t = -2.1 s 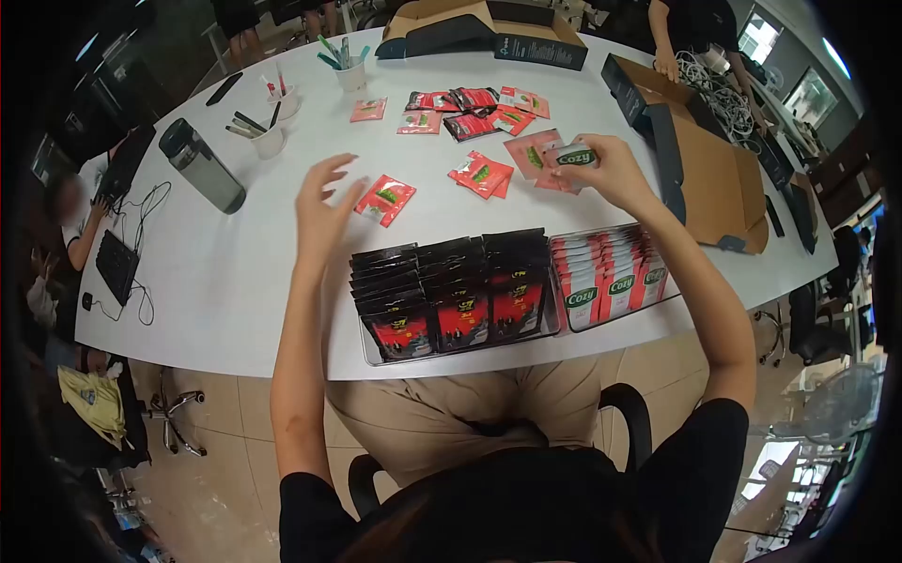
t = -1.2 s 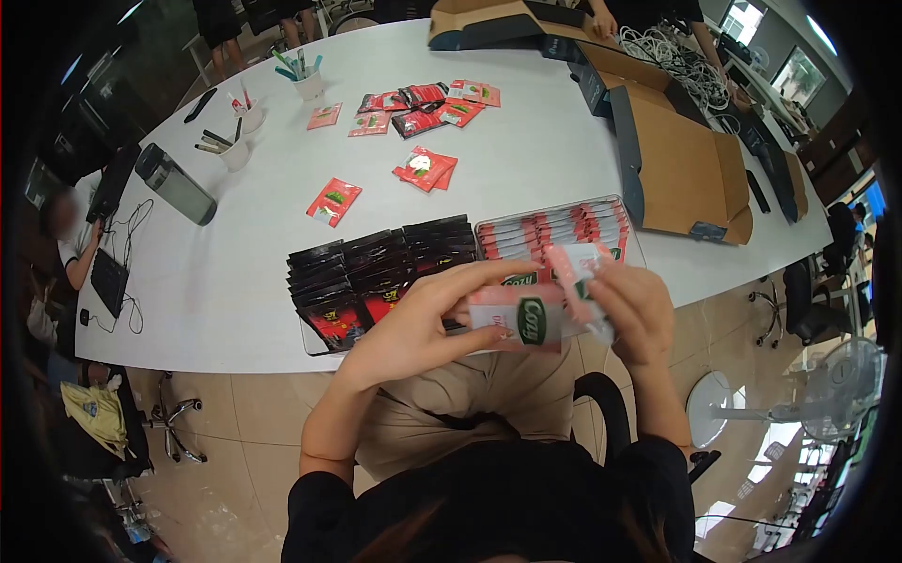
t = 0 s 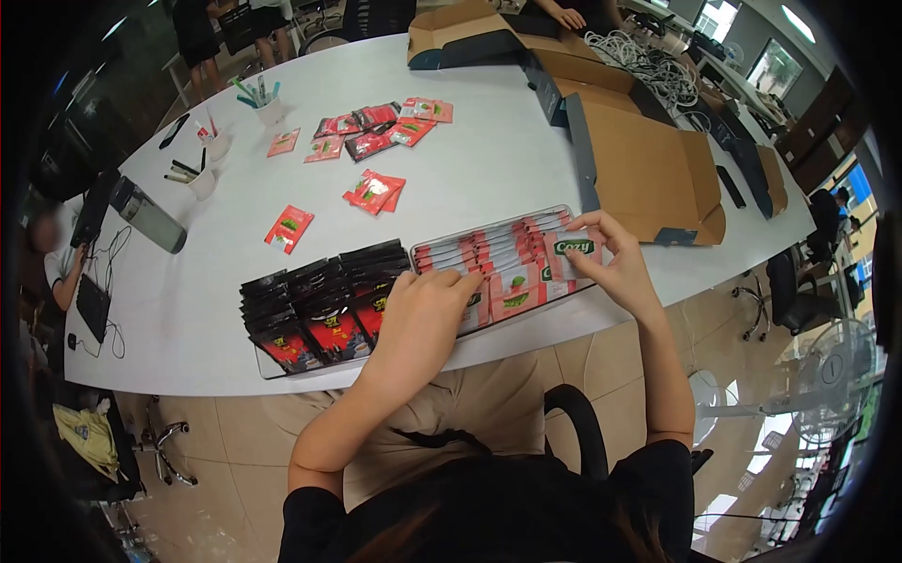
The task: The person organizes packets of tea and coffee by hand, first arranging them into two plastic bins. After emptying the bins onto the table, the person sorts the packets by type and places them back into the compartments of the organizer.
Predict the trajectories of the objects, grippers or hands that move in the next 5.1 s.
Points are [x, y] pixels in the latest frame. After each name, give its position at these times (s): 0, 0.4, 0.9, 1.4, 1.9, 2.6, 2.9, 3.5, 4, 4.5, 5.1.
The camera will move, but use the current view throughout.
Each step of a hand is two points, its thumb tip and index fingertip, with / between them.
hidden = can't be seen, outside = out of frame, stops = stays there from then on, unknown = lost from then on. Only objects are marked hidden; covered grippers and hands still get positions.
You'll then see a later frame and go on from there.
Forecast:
pink Cozy tea packet: [472, 303] hidden hidden hidden hidden hidden hidden hidden [442, 298] stops
pink Cozy tea packet: [574, 253] [572, 255] [566, 275] [546, 271] stops
pink Cozy tea packet: [516, 291] [516, 291] [516, 291] [516, 291] [524, 277] [520, 282] [509, 293] [508, 282] [494, 285] stops
left hand: [460, 309]/[475, 280] [501, 305]/[503, 269] [498, 290]/[498, 278] [509, 291]/[507, 268] [503, 274]/[502, 265] [460, 297]/[466, 232] [450, 306]/[462, 231] [446, 292]/[451, 227] [261, 549]/[368, 541] unknown
right hand: [573, 252]/[574, 232] [573, 260]/[567, 225] [572, 282]/[565, 255] [560, 284]/[519, 199] [560, 267]/[533, 201] [543, 279]/[540, 262] [516, 297]/[477, 226] [508, 294]/[467, 214] unknown

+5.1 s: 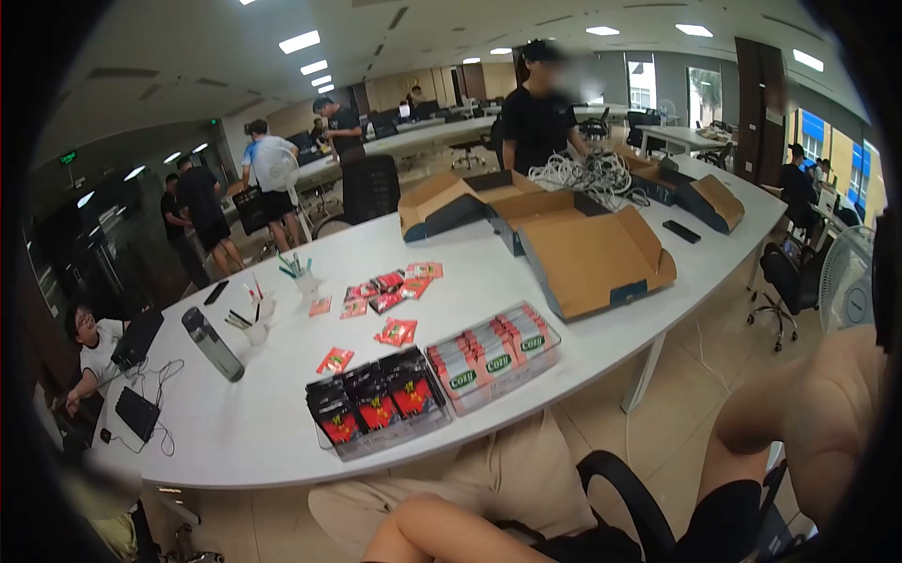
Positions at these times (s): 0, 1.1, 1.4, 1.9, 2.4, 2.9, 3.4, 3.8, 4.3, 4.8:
red Cozy tea packet: [335, 362] [335, 362] [335, 362] [335, 362] [341, 361] [339, 361] [363, 316] [414, 321] [404, 309] [408, 368]
red Cozy tea packet: [395, 332] [395, 332] [395, 332] [395, 332] [395, 332] [395, 332] [395, 332] [417, 323] [409, 306] [437, 330]
left hand: [571, 525]/[661, 536] [320, 427]/[274, 406] [343, 422]/[296, 404] [328, 420]/[296, 402] [326, 374]/[324, 355] [329, 371]/[333, 350] [353, 320]/[362, 316] [416, 340]/[400, 332] [398, 316]/[393, 315] [408, 356]/[412, 341]

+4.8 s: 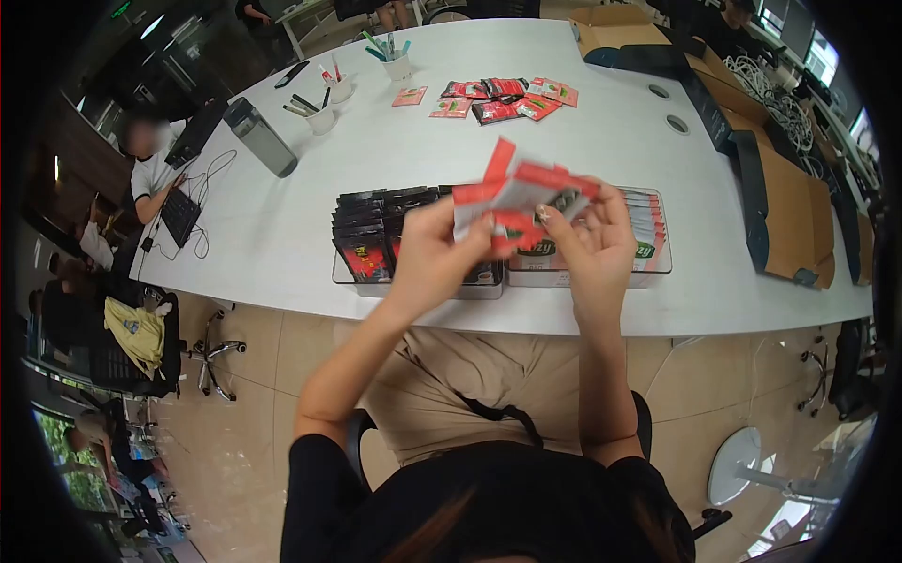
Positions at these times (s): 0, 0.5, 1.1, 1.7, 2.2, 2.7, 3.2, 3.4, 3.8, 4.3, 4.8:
red Cozy tea packet: [486, 218] [445, 279] [428, 274] [443, 296] [459, 280] [457, 277] [462, 278] [463, 287] [643, 247] [634, 249] [633, 255]
red Cozy tea packet: [547, 193] [538, 252] stops
red Cozy tea packet: [496, 176] [445, 246] [434, 248] [474, 271] [577, 251] stops
left hand: [491, 218]/[505, 195] [440, 276]/[435, 256] [427, 276]/[420, 260] [435, 302]/[434, 279] [439, 291]/[435, 265] [435, 289]/[421, 267] [451, 289]/[435, 272] [467, 291]/[456, 275] [436, 325]/[457, 302] [303, 528]/[254, 516] [452, 197]/[489, 154]
right hand: [546, 211]/[561, 187] [558, 261]/[569, 246] [532, 259]/[509, 179] [496, 290]/[508, 283] [591, 242]/[579, 227] [584, 262]/[558, 170] [519, 270]/[515, 212] [493, 281]/[486, 251] [656, 247]/[650, 222] [633, 269]/[620, 175] [693, 267]/[698, 247]

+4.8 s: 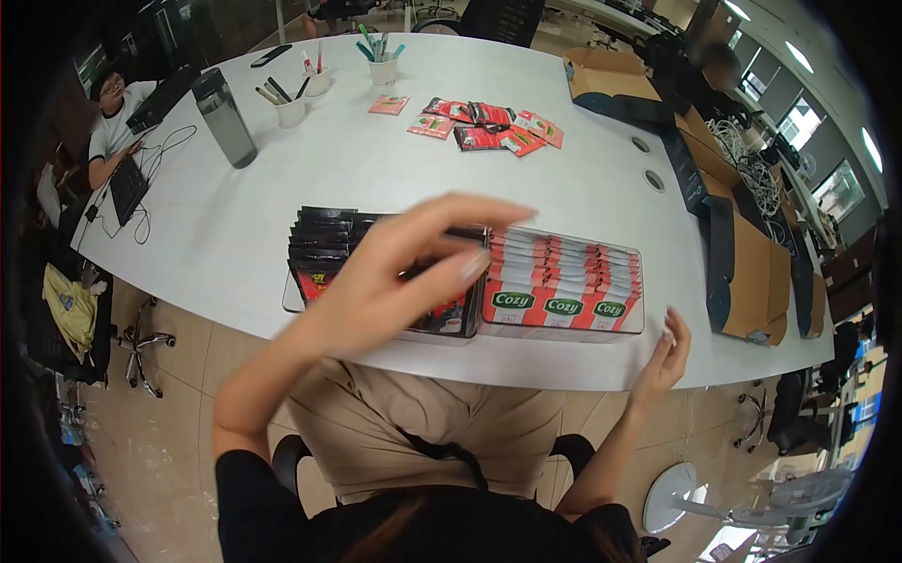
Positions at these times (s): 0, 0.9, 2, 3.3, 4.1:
black and red coffee packet: [478, 139] [506, 135] [489, 241] [418, 275] [418, 257]
black and red coffee packet: [492, 115] hidden [397, 141] [267, 260] [270, 261]
black and red coffee packet: [450, 108] [450, 108] [404, 258] [270, 263] [271, 260]
left hand: [480, 262]/[521, 211] [495, 139]/[502, 130] [381, 221]/[402, 202] [245, 266]/[261, 253] [247, 268]/[259, 248]
right hand: [665, 331]/[671, 312] [670, 351]/[671, 336] [601, 367]/[618, 327] [443, 326]/[422, 267] [445, 274]/[456, 246]

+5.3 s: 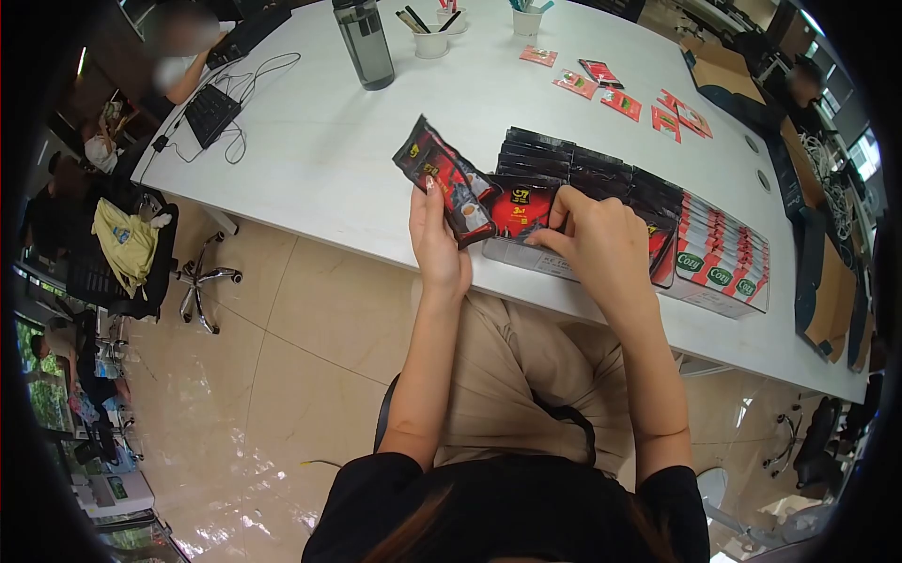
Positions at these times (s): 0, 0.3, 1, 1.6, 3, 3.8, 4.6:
black and red coffee packet: [458, 176] [438, 189] [525, 259] [588, 259] [593, 236] hidden [609, 226]
black and red coffee packet: [444, 183] [429, 193] [528, 284] [559, 311] [453, 201] [484, 248] [663, 256]
left hand: [427, 182]/[442, 162] [411, 195]/[424, 172] [513, 272]/[490, 242] [551, 321]/[542, 266] [434, 173]/[464, 165] [449, 233]/[450, 228] [527, 217]/[492, 143]
right hand: [537, 237]/[569, 228] [564, 214]/[580, 216] [568, 291]/[580, 281] [640, 255]/[638, 236] [589, 245]/[604, 145] [524, 273]/[543, 191] [654, 254]/[669, 224]

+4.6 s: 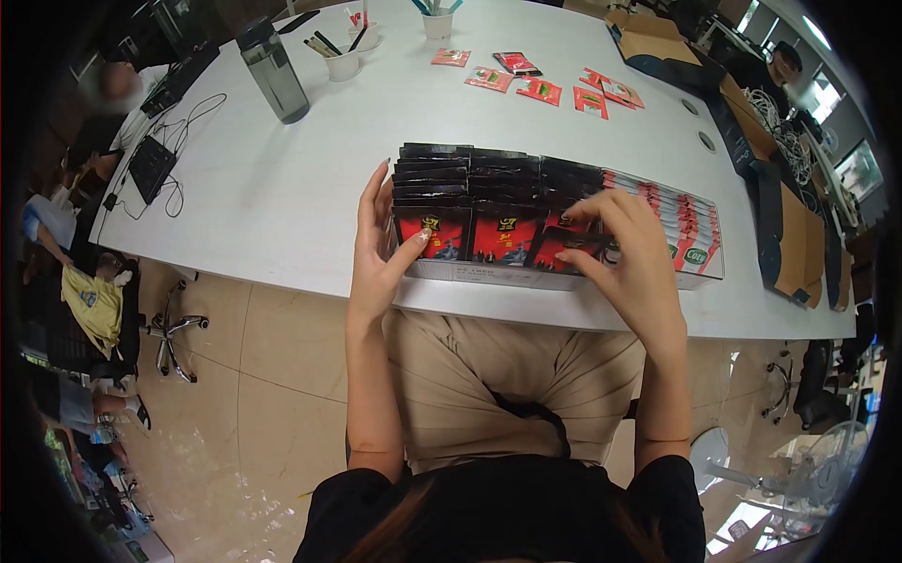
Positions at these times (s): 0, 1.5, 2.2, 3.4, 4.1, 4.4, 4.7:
clear bin of black coffee packets: [493, 218] [499, 215] [488, 209] [520, 199] stops
clear bin of Cozy tea packets: [674, 232] [674, 232] [647, 232] [633, 231] stops
pink Cozy tea packet: [489, 80] [489, 80] [489, 80] [489, 80] [498, 78] [572, 85] [631, 97]
left hand: [429, 232]/[386, 163] [429, 231]/[397, 172] [400, 212]/[374, 168] [514, 90]/[508, 63] [480, 86]/[483, 82] [569, 47]/[567, 47] [628, 96]/[627, 93]
right hand: [570, 247]/[581, 212] [642, 221]/[681, 158] [733, 281]/[728, 243] [736, 308]/[722, 270] [738, 297]/[725, 271] [741, 280]/[729, 257] [721, 273]/[722, 250]

